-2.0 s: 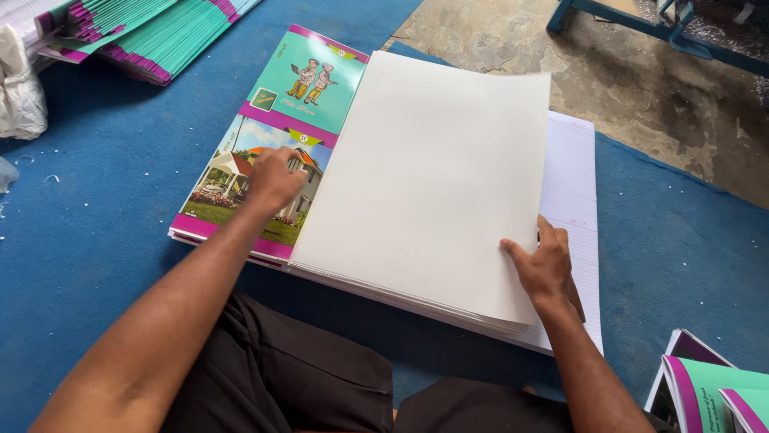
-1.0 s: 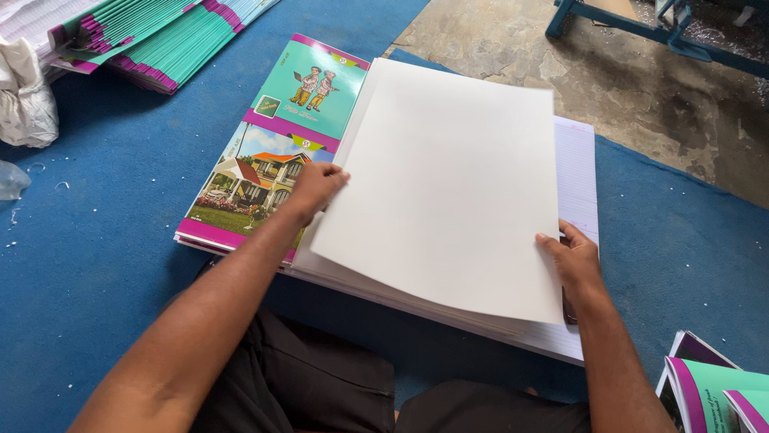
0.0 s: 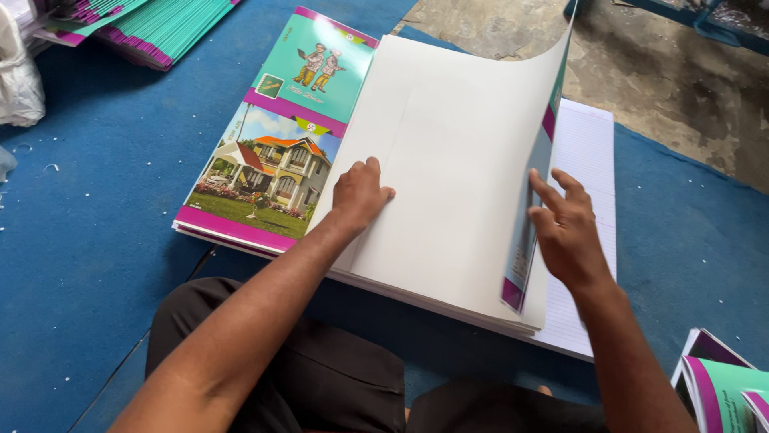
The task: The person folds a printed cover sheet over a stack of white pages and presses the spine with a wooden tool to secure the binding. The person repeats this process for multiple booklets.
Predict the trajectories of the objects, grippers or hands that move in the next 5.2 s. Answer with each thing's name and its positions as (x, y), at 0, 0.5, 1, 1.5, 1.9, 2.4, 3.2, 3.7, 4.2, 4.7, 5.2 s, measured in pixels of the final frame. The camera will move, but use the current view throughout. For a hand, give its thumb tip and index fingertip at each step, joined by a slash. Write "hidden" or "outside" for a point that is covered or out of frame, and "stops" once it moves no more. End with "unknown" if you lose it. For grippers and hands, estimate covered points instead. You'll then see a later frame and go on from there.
printed cover sheet with white back: (469, 180) (469, 157) (449, 150) (447, 160) (447, 161) (443, 162) (448, 168) (445, 159) stops
flat wooden creasing tool: (565, 262) (565, 262) (565, 262) (565, 262) (565, 262) (565, 262) (565, 262) (565, 262) (565, 262) (565, 262) (586, 277)
left hand: (393, 191)/(373, 178) (404, 169)/(388, 186) (408, 167)/(401, 176) (397, 174)/(381, 163) (382, 166)/(382, 161) (382, 168)/(383, 163) (409, 183)/(410, 174) (442, 218)/(426, 165) (439, 221)/(428, 160) (443, 223)/(431, 159) (443, 226)/(429, 160)
right hand: (534, 210)/(534, 177) (433, 200)/(440, 171) (450, 151)/(464, 119) (447, 161)/(477, 127) (442, 165)/(469, 131) (436, 167)/(465, 132) (436, 171)/(464, 139) (439, 173)/(461, 143) (442, 173)/(461, 145) (535, 206)/(542, 184) (575, 284)/(599, 266)

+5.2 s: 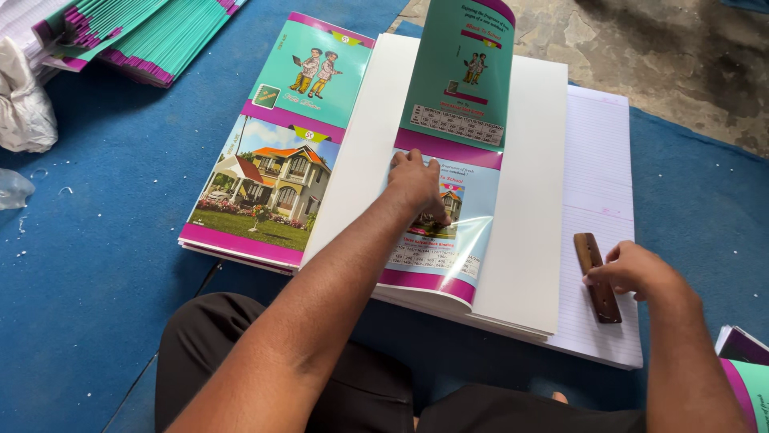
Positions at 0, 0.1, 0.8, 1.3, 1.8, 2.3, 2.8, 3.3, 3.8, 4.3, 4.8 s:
flat wooden creasing tool: (597, 278) (597, 278) (512, 197) (491, 160) (493, 106) (505, 75) (512, 55) (505, 73) (492, 124) (489, 194) (490, 269)
right hand: (587, 281)/(612, 261) (585, 282)/(607, 263) (521, 208)/(511, 191) (503, 173)/(497, 151) (506, 123)/(504, 105) (515, 93)/(520, 76) (517, 74)/(521, 66) (513, 93)/(517, 74) (498, 141)/(495, 123) (494, 208)/(483, 190) (496, 274)/(476, 256)

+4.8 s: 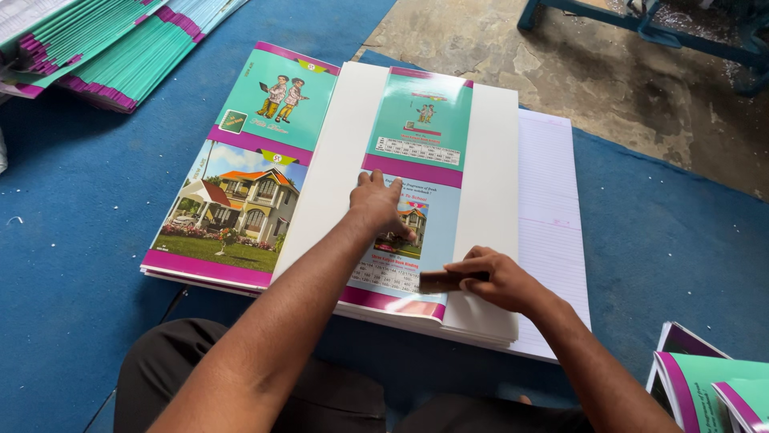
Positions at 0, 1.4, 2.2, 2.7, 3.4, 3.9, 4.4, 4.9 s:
printed cover sheet with white back: (412, 180) (402, 176) (341, 138) (278, 143) (252, 167) (257, 157) stops
printed cover sheet with white back: (336, 156) (336, 156) (336, 156) (336, 156) (336, 156) (336, 156) (415, 195) (420, 189)
flat wooden creasing tool: (454, 281) (550, 275) stops
left hand: (413, 246)/(395, 178) (451, 240)/(421, 199) (340, 157)/(331, 148) (226, 125)/(220, 113) (185, 179)/(182, 155) (304, 197)/(293, 175) (327, 220)/(310, 181) (311, 191)/(296, 184)
right hand: (464, 286)/(444, 269) (540, 252)/(552, 244) (483, 249)/(508, 239) (482, 250)/(511, 237) (484, 251)/(513, 234) (491, 248)/(515, 240) (495, 241)/(519, 217) (521, 233)/(525, 219)

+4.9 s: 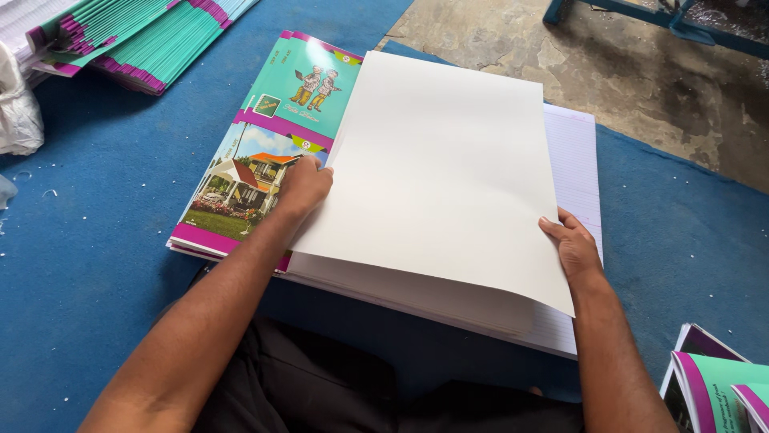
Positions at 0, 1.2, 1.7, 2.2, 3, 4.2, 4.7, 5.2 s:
printed cover sheet with white back: (439, 174) (447, 177) (459, 165) (436, 157) (427, 162) (423, 165) (429, 160) (428, 155)
left hand: (331, 171)/(316, 164) (380, 195)/(381, 169) (395, 176)/(388, 190) (396, 169)/(394, 177) (380, 176)/(367, 163) (375, 168)/(378, 153) (409, 199)/(405, 175) (423, 226)/(410, 168)
right hand: (540, 220)/(543, 207) (538, 191)/(543, 175) (434, 189)/(441, 157) (405, 177)/(405, 152) (429, 160)/(460, 126) (420, 170)/(450, 134) (421, 171)/(450, 139) (423, 171)/(449, 144)

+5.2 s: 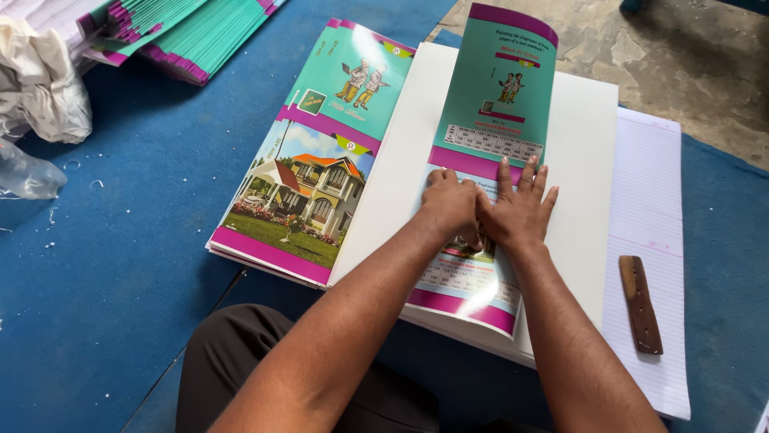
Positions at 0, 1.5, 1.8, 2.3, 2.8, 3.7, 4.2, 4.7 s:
flat wooden creasing tool: (640, 304) (634, 265) (573, 235) (538, 211) (546, 156) (560, 97) (563, 83) (553, 108)
right hand: (476, 189)/(505, 160) (624, 274)/(630, 270) (579, 243)/(568, 217) (547, 224)/(533, 193) (556, 172)/(548, 142) (564, 117)/(570, 89) (565, 98)/(571, 81) (560, 131)/(556, 103)

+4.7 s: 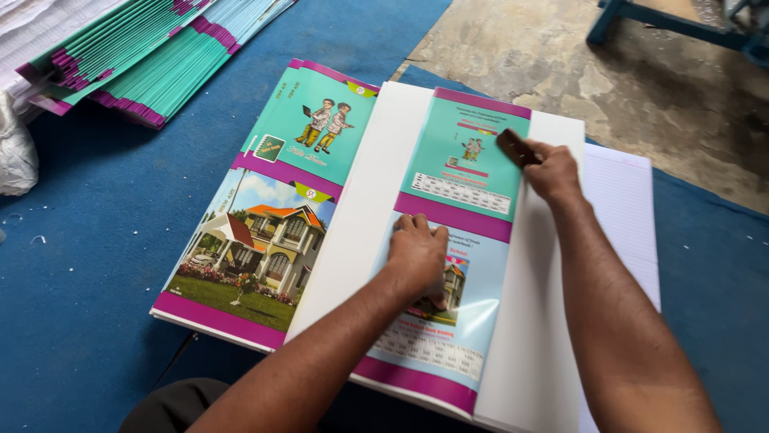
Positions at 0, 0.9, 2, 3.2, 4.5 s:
printed cover sheet with white back: (452, 224) (455, 231) (451, 230) (436, 233) (310, 206)
flat wooden creasing tool: (523, 153) (503, 290) (511, 384) hidden (622, 369)
left hand: (437, 310)/(432, 235) (445, 310)/(431, 227) (447, 284)/(449, 252) (476, 279)/(464, 277) (246, 202)/(242, 171)
right hand: (534, 170)/(528, 141) (515, 301)/(494, 273) (532, 396)/(497, 361) (576, 320)/(588, 309) (549, 332)/(571, 309)

